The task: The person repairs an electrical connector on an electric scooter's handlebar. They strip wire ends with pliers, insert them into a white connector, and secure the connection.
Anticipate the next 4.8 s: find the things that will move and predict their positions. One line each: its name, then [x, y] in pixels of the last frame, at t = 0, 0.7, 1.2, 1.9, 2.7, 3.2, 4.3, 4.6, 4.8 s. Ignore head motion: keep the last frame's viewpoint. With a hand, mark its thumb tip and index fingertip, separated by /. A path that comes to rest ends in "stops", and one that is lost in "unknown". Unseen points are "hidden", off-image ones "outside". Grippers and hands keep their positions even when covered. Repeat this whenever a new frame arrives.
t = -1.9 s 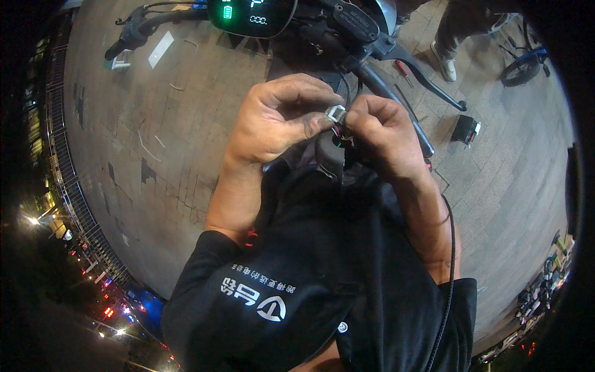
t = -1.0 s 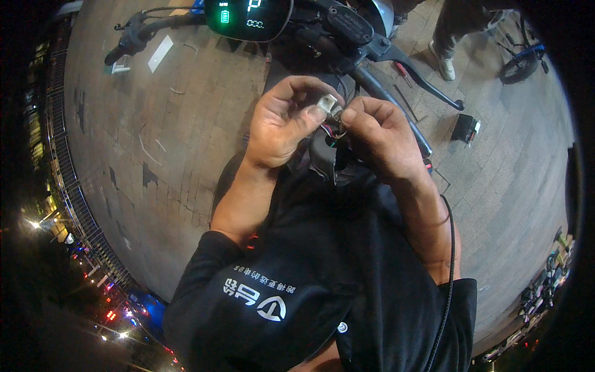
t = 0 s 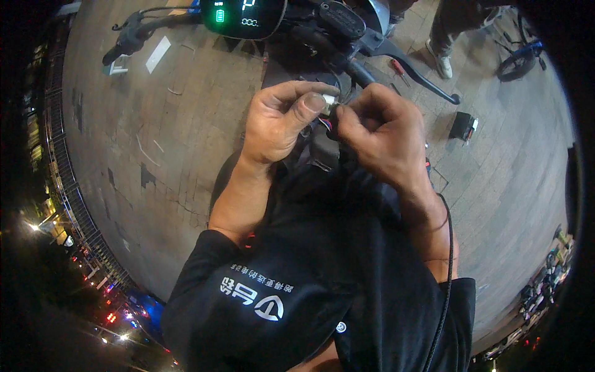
white plastic connector housing: [328, 101] [330, 101] [328, 111] [335, 124] [334, 119] [330, 120] [337, 124] [339, 124] [337, 114]
black throttle grip with switch housing and wires: [324, 153] [329, 147] [328, 153] [333, 159] [332, 150] [328, 149] [334, 155] [336, 156] [334, 148]
left hand: [318, 101]/[329, 91] [326, 109]/[335, 90] [318, 122]/[319, 100] [327, 137]/[323, 114] [327, 133]/[328, 107] [326, 135]/[324, 109] [336, 138]/[331, 115] [338, 138]/[335, 115] [336, 126]/[333, 106]
right hand: [344, 112]/[355, 115] [346, 108]/[358, 108] [340, 122]/[354, 123] [346, 146]/[355, 135] [344, 135]/[354, 124] [341, 131]/[351, 122] [348, 132]/[357, 127] [346, 131]/[355, 121] [346, 125]/[354, 113]

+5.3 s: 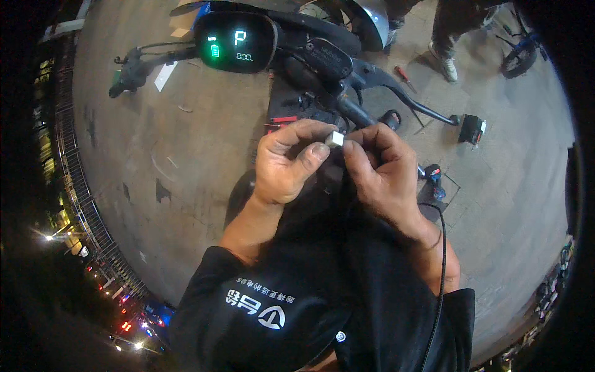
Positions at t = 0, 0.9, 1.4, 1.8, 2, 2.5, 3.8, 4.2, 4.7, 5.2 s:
white plastic connector housing: [336, 139] [337, 130] [334, 137] [337, 142] [334, 137] [325, 126] [317, 121] [309, 122] [303, 113] [312, 105]
black throttle grip with switch housing and wires: [333, 181] [339, 187] [335, 189] [340, 191] [338, 191] [331, 186] [324, 189] [319, 191] [314, 203] [323, 194]
left hand: [324, 146]/[331, 129] [323, 137]/[333, 124] [325, 147]/[330, 129] [335, 155]/[334, 135] [333, 148]/[333, 131] [310, 131]/[322, 120] [306, 127]/[320, 110] [296, 125]/[314, 110] [285, 112]/[314, 106] [295, 106]/[317, 97]
right hand: [346, 144]/[349, 145] [344, 137]/[347, 146] [343, 139]/[344, 146] [347, 142]/[347, 149] [345, 145]/[343, 148] [334, 132]/[334, 143] [340, 137]/[340, 135] [327, 154]/[331, 140] [332, 147]/[318, 129] [338, 137]/[322, 117]

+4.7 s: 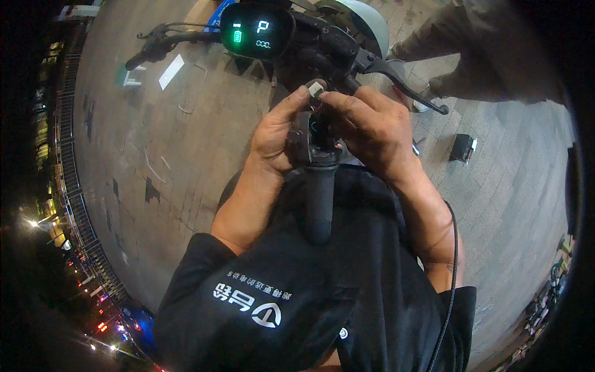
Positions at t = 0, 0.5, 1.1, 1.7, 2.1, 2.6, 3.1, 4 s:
white plastic connector housing: [315, 89] [323, 86] [332, 90] [337, 90] [334, 89] [341, 95] [345, 94] [345, 99]
black throttle grip with switch housing and wires: [319, 174] [328, 166] [331, 167] [336, 167] [336, 169] [342, 173] stops
left hand: [300, 86]/[325, 85] [308, 85]/[328, 80] [315, 87]/[330, 78] [320, 86]/[337, 78] [319, 89]/[335, 78] [326, 93]/[340, 81] [329, 92]/[345, 81] [332, 98]/[345, 87]
right hand: [339, 118]/[330, 96] [344, 113]/[333, 91] [349, 112]/[339, 96] [354, 110]/[345, 96] [356, 115]/[346, 103] [360, 112]/[354, 102] [361, 116]/[355, 107] [361, 118]/[355, 104]

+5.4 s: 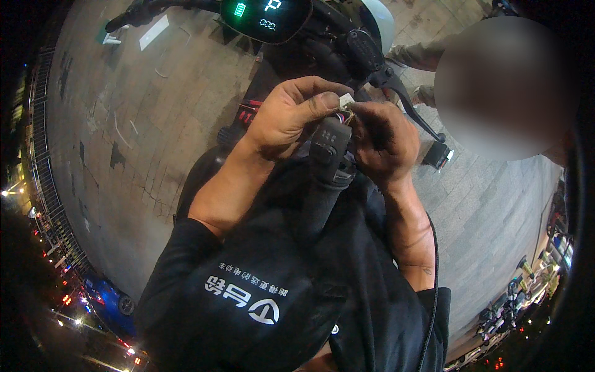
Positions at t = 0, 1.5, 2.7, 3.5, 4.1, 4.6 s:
white plastic connector housing: [346, 100] [340, 100] [341, 98] [328, 100] [335, 104] [320, 99]
black throttle grip with switch housing and wires: [325, 180] [318, 177] [317, 176] [310, 178] [313, 184] [305, 182]
left hand: [333, 96]/[349, 91] [326, 95]/[341, 86] [327, 91]/[341, 85] [312, 93]/[331, 87] [320, 96]/[338, 90] [304, 88]/[327, 87]
right hand: [352, 122]/[357, 105] [354, 125]/[349, 107] [391, 114]/[378, 91] [378, 119]/[381, 98] [377, 126]/[376, 105] outside

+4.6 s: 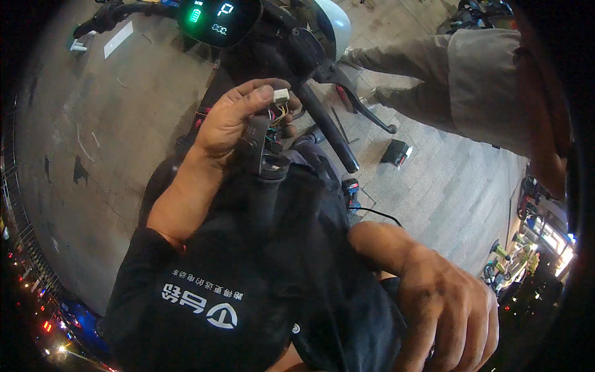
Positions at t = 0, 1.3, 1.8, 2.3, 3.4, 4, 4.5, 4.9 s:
white plastic connector housing: [281, 96] [294, 98] [298, 99] [299, 95] stops
black throttle grip with switch housing and wires: [267, 175] [272, 179] [273, 178] [275, 174] stops
left hand: [266, 84]/[288, 84] [279, 91]/[297, 83] [287, 93]/[300, 88] stops
right hand: [480, 360]/outside [315, 121]/[323, 109] [310, 117]/[314, 107] [310, 107]/[315, 103] [313, 111]/[313, 105] [317, 112]/[319, 104] [322, 109]/[324, 91] [320, 109]/[324, 87]

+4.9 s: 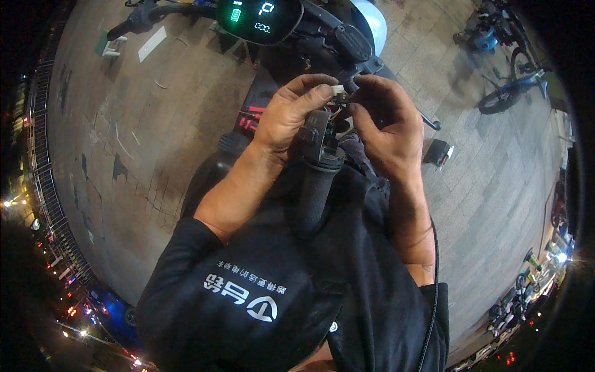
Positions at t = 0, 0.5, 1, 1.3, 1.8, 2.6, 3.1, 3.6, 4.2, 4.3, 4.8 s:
white plastic connector housing: [337, 90] [336, 106] [331, 91] [320, 86] [311, 85] [281, 102] hidden hidden hidden hidden hidden
black throttle grip with switch housing and wires: [318, 169] [312, 181] [314, 175] [317, 172] [311, 163] [310, 165] [303, 158] [319, 150] [319, 151] [323, 152] [342, 180]
left hand: [325, 88]/[334, 80] [325, 110]/[336, 91] [318, 94]/[332, 84] [307, 86]/[326, 75] [299, 85]/[316, 76] [267, 99]/[282, 92] [278, 127]/[306, 117] [306, 147]/[317, 113] [301, 116]/[312, 87] [321, 124]/[337, 99] [357, 138]/[364, 132]
right hand: [358, 105]/[360, 82] [363, 120]/[362, 105] [366, 111]/[363, 91] [378, 127]/[370, 111] [333, 167]/[341, 139] [295, 194]/[313, 155] [295, 184]/[312, 152] [333, 128]/[343, 107] [339, 129]/[335, 126] [340, 127]/[336, 125] [360, 153]/[352, 148]

